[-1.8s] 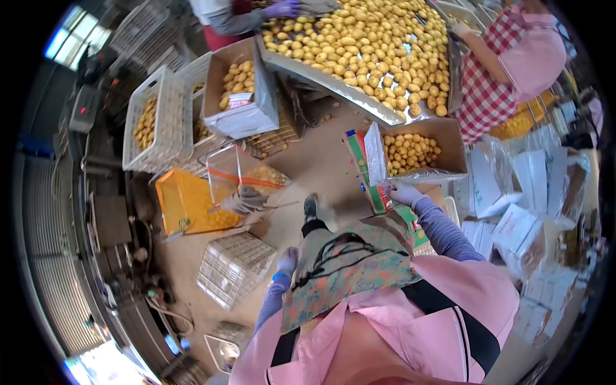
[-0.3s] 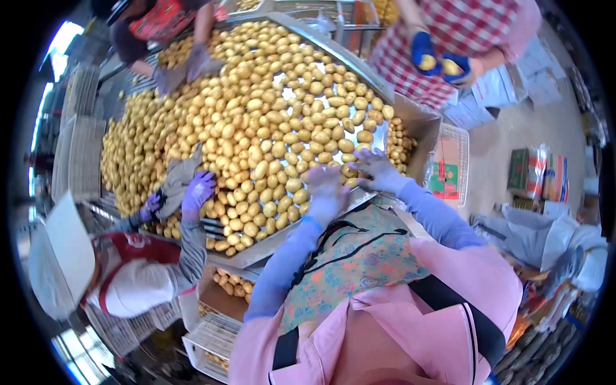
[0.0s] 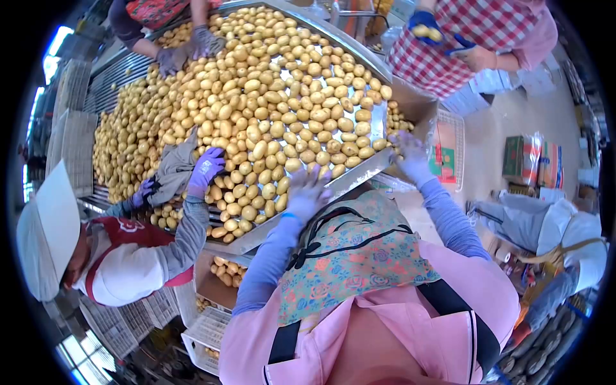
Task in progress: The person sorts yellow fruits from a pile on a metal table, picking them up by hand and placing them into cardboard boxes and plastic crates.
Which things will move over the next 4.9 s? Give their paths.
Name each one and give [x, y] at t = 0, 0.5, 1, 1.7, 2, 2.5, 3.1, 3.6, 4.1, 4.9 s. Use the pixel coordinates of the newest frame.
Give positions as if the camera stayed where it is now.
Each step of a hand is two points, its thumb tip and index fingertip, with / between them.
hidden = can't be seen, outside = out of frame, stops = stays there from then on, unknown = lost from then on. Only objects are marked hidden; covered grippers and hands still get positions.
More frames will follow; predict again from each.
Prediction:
plastic-lined cardboard box: [410, 117] [410, 117] [410, 117] [410, 117] [399, 133] [420, 138] [403, 130] [402, 137] stops
yellow potato: hidden hidden hidden [350, 179] [332, 197] [341, 202] [310, 283] hidden hidden hidden
left hand: [329, 191]/[326, 170] [316, 196]/[310, 177] [340, 176]/[337, 157] [349, 164]/[354, 158] [333, 176]/[339, 183] [342, 201]/[343, 193] [293, 277]/[308, 265] [334, 249]/[334, 237] [386, 200]/[375, 179] [396, 189]/[383, 163]
right hand: [391, 153]/[393, 137] [352, 136]/[352, 112] [371, 135]/[375, 108] [381, 170]/[388, 147] [412, 176]/[426, 172] [416, 170]/[414, 165] [409, 175]/[412, 173] [415, 209]/[415, 213] [434, 251]/[433, 252] [468, 257]/[463, 260]

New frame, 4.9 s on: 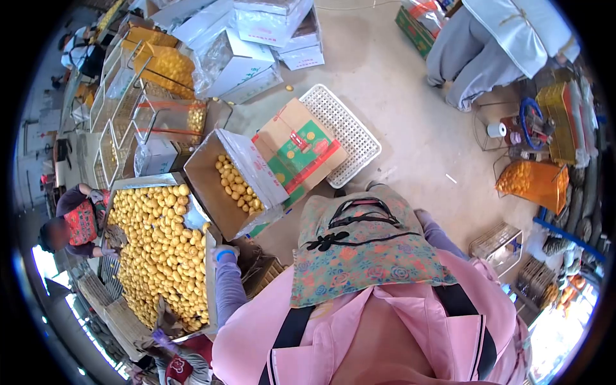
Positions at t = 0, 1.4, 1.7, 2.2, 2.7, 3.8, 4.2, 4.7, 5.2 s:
yellow potato: hidden hidden hidden hidden hidden [167, 226] [123, 188] hidden hidden
left hand: [237, 246]/[212, 242] [335, 100]/[340, 113] [295, 76]/[299, 85] [239, 108]/[243, 115] [165, 185]/[164, 198] [160, 190]/[164, 204] [159, 221]/[165, 235] [167, 215]/[172, 231] [159, 216]/[161, 231]
right hand: [410, 205]/[410, 209] [366, 28]/[364, 30] [284, 20]/[281, 23] [228, 62]/[229, 65] [167, 112]/[170, 113] [163, 223]/[167, 228] [124, 200]/[128, 200] [127, 193]/[123, 205] [149, 204]/[155, 209]

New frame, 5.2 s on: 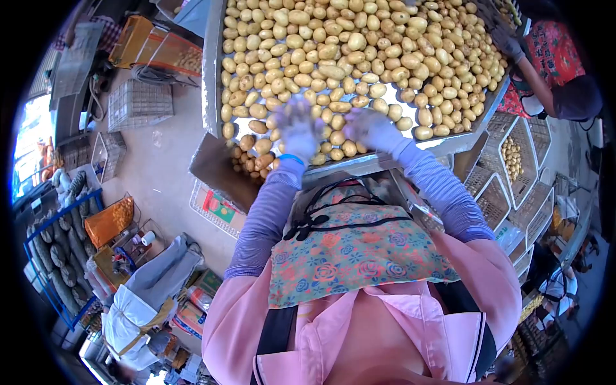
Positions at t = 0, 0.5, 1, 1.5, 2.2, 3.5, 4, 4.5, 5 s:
yellow potato: hidden [362, 75] [421, 197] hidden hidden hidden hidden hidden hidden
yellow potato: hidden hidden hidden hidden hidden [363, 96] [459, 149] hidden hidden
yellow potato: hidden hidden hidden hidden hidden hidden hidden [341, 98] [475, 183]
left hand: [321, 119]/[305, 96] [331, 151]/[328, 126] [338, 109]/[332, 97] [327, 151]/[335, 128] [319, 157]/[320, 128] [315, 117]/[294, 97] [320, 128]/[318, 106] [344, 106]/[344, 86] [338, 159]/[342, 134]
right hand: [347, 136]/[343, 124] [366, 83]/[366, 75] [421, 187]/[417, 174] [422, 226]/[422, 221] [393, 133]/[398, 119] [364, 93]/[360, 90] [451, 142]/[466, 136] [395, 164]/[394, 151] [482, 172]/[486, 167]

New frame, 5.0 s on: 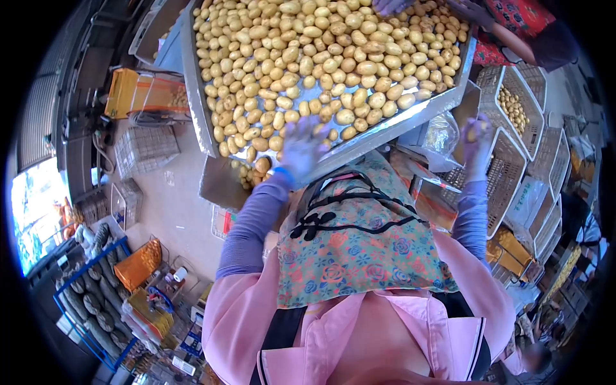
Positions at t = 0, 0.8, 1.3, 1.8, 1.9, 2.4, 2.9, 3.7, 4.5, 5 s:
yellow potato: hidden [308, 83] [390, 85] hidden hidden hidden hidden hidden hidden hidden
yellow potato: hidden hidden hidden hidden hidden hidden [350, 92] [410, 122] [405, 127] [459, 133]
left hand: [327, 148]/[324, 124] [324, 147]/[314, 126] [313, 112]/[293, 94] [318, 110]/[305, 90] [339, 134]/[338, 110] [321, 145]/[314, 120] [330, 127]/[311, 102] [341, 52]/[334, 44] [343, 53]/[337, 46] [406, 131]/[407, 98]
right hand: [475, 120]/[478, 114] [316, 101]/[308, 92] [387, 82]/[384, 75] [426, 143]/[426, 125] [401, 126]/[398, 108] [337, 140]/[334, 135] [342, 93]/[346, 84] [418, 108]/[402, 91] [409, 115]/[399, 97] [480, 134]/[478, 125]

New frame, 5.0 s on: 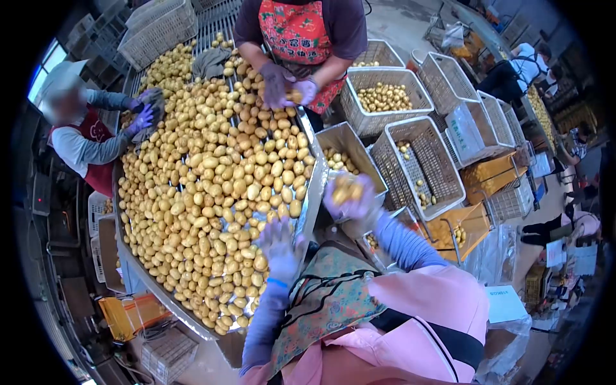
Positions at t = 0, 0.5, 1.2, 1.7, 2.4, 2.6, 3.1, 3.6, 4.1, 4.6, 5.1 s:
yellow potato: hidden hidden hidden hidden hidden [246, 230] [302, 240] hidden hidden hidden hidden
left hand: [303, 238]/[283, 217] [271, 257]/[259, 245] [266, 302]/[249, 292] [273, 290]/[256, 278] [263, 289]/[248, 282] [261, 266]/[251, 257] [263, 227]/[254, 221] [265, 291]/[255, 276] [265, 302]/[247, 292] [254, 293]/[237, 284] [260, 302]/[244, 293]
right hand: [355, 176]/[346, 175] [285, 233]/[268, 217] [277, 255]/[270, 246] [255, 257]/[254, 252] [246, 232]/[240, 229] [245, 229]/[244, 229] [291, 229]/[283, 231] [390, 212]/[388, 206] [276, 262]/[258, 251] [270, 225]/[262, 219] [277, 265]/[260, 253]

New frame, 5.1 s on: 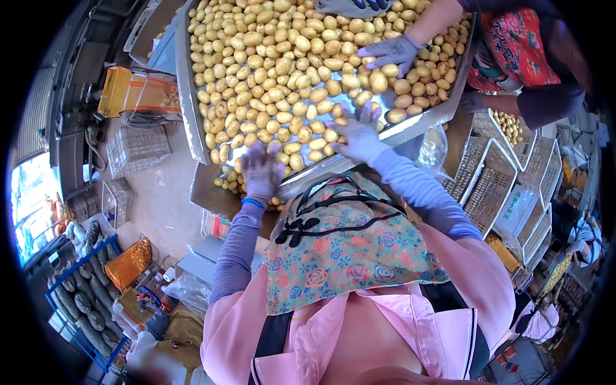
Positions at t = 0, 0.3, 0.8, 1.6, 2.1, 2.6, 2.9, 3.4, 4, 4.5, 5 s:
yellow potato: hidden hidden hidden hidden hidden hidden hidden [315, 123] [449, 132] hidden hidden
left hand: [288, 161]/[281, 140] [294, 138]/[276, 121] [317, 138]/[301, 116] [347, 99]/[351, 92] [287, 160]/[288, 140] [284, 169]/[284, 150] [277, 132]/[261, 116] [262, 157]/[248, 141] [275, 131]/[256, 116] [277, 110]/[275, 102] [347, 153]/[342, 132]
right hand: [343, 144]/[337, 119] [320, 157]/[308, 139] [362, 111]/[363, 90] [390, 140]/[386, 126] [425, 178]/[422, 168] [347, 91]/[345, 83] [415, 170]/[410, 162] [320, 132]/[316, 121] [437, 125]/[440, 115] [323, 163]/[319, 147] [368, 142]/[361, 134]

